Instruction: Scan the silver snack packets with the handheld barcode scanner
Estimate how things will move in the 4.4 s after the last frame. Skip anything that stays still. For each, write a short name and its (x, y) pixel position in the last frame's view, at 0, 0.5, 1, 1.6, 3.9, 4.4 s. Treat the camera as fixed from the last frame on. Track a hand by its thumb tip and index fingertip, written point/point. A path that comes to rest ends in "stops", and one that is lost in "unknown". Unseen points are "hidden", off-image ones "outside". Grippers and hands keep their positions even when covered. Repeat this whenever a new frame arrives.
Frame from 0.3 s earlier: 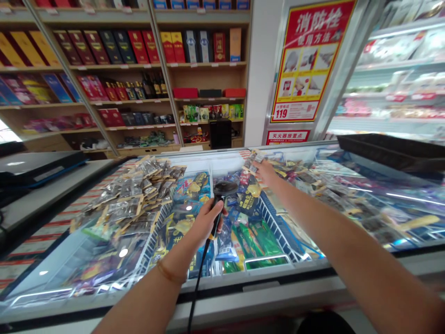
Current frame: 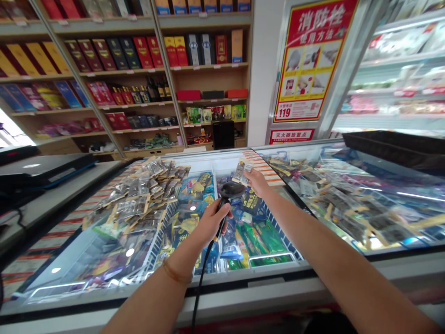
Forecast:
black and yellow handheld barcode scanner: (228, 199) (230, 198) (231, 198) (127, 203) (218, 198) (223, 200)
silver snack packet: (243, 170) (241, 173) (244, 173) (207, 165) hidden hidden
left hand: (233, 204)/(229, 212) (234, 206)/(231, 211) (234, 205)/(230, 210) (135, 197)/(140, 207) (221, 201)/(218, 209) (227, 205)/(223, 211)
right hand: (240, 171)/(240, 171) (240, 172)/(240, 174) (241, 171)/(242, 174) (207, 167)/(210, 165) unknown

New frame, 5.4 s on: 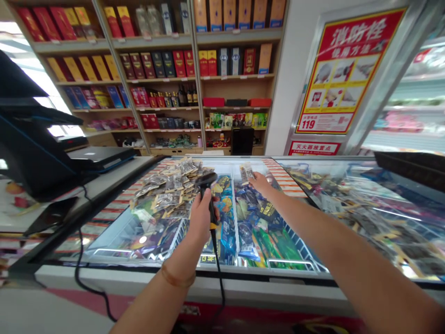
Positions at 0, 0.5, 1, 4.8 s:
black and yellow handheld barcode scanner: (207, 188) (131, 203) (205, 187) (191, 186)
silver snack packet: (246, 173) (183, 169) hidden hidden
left hand: (213, 186)/(211, 196) (135, 196)/(141, 205) (209, 181)/(208, 191) (198, 184)/(195, 193)
right hand: (246, 178)/(247, 176) (184, 167)/(184, 164) (261, 176)/(258, 173) (247, 174)/(250, 177)

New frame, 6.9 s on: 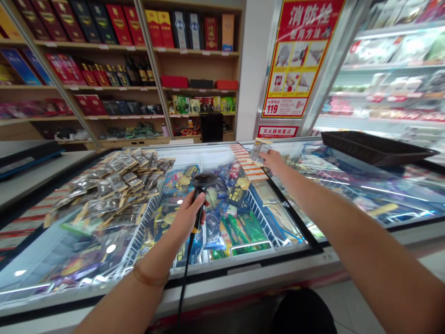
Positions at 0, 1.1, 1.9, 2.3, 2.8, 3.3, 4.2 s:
black and yellow handheld barcode scanner: (202, 189) (211, 193) (62, 198) (43, 201) (176, 180) (188, 184) (191, 184)
silver snack packet: (259, 151) hidden (161, 162) (137, 165) hidden hidden hidden
left hand: (208, 193)/(204, 200) (215, 201)/(211, 205) (69, 187)/(79, 201) (55, 193)/(64, 203) (182, 176)/(182, 187) (194, 185)/(192, 193) (199, 187)/(196, 195)

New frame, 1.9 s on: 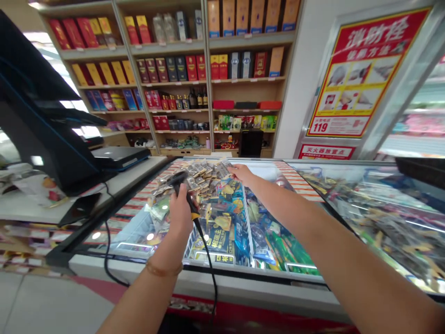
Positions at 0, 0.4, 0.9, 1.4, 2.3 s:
black and yellow handheld barcode scanner: (181, 186) (171, 186) (246, 186) (253, 191) (256, 192)
silver snack packet: (222, 170) (207, 170) hidden hidden hidden
left hand: (187, 180)/(186, 190) (177, 183)/(178, 190) (253, 184)/(248, 193) (260, 193)/(253, 200) (265, 196)/(257, 202)
right hand: (227, 169)/(229, 169) (213, 166)/(212, 162) (325, 204)/(321, 193) (370, 240)/(370, 212) unknown

